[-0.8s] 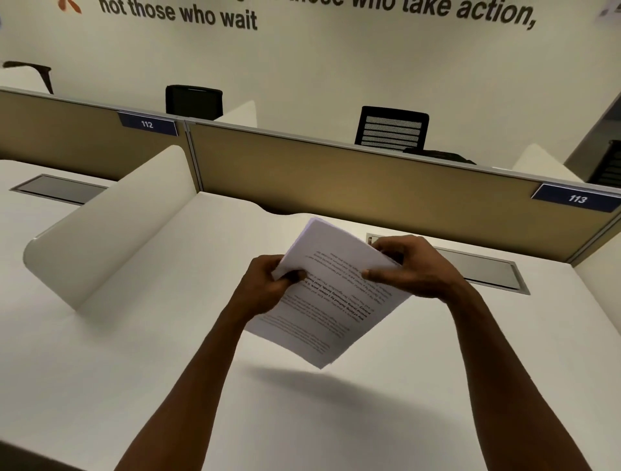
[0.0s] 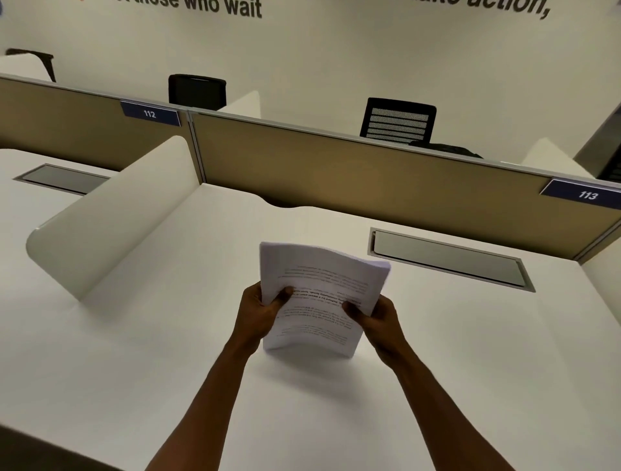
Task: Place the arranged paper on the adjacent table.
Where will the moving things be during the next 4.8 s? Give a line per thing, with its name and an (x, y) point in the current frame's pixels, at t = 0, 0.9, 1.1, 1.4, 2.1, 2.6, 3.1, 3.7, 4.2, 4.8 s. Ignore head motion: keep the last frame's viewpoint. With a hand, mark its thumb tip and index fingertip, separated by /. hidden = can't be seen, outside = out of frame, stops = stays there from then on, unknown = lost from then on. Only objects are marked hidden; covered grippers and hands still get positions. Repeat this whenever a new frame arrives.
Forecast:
stack of printed white paper: (318, 301) (325, 298) (327, 299) (324, 286) (317, 303) (322, 312) (321, 314) (322, 316) (320, 310) (304, 272)
left hand: (290, 286)/(290, 282) (293, 304)/(293, 296) (295, 308)/(295, 299) (286, 261)/(242, 226) (283, 273)/(282, 271) (271, 296)/(271, 294) (273, 309)/(271, 302) (274, 320)/(271, 310) (272, 316)/(272, 310) (281, 306)/(274, 298)
right hand: (344, 304)/(345, 291) (350, 318)/(348, 307) (352, 319)/(351, 308) (367, 298)/(361, 290) (376, 305)/(375, 296) (368, 316)/(371, 299) (367, 319)/(370, 307) (366, 331)/(370, 317) (366, 312)/(370, 298) (316, 293)/(323, 279)

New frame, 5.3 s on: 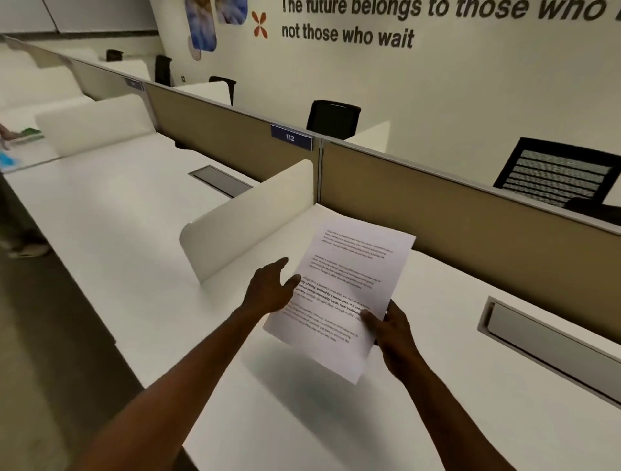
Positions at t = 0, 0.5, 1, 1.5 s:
stack of printed white paper: (340, 291) (312, 224) (311, 234) (309, 232)
left hand: (299, 274)/(285, 258) (291, 214)/(286, 211) (301, 226)/(292, 221) (303, 229)/(290, 213)
right hand: (362, 311)/(365, 294) (319, 233)/(324, 222) (320, 240)/(332, 239) (315, 237)/(336, 238)

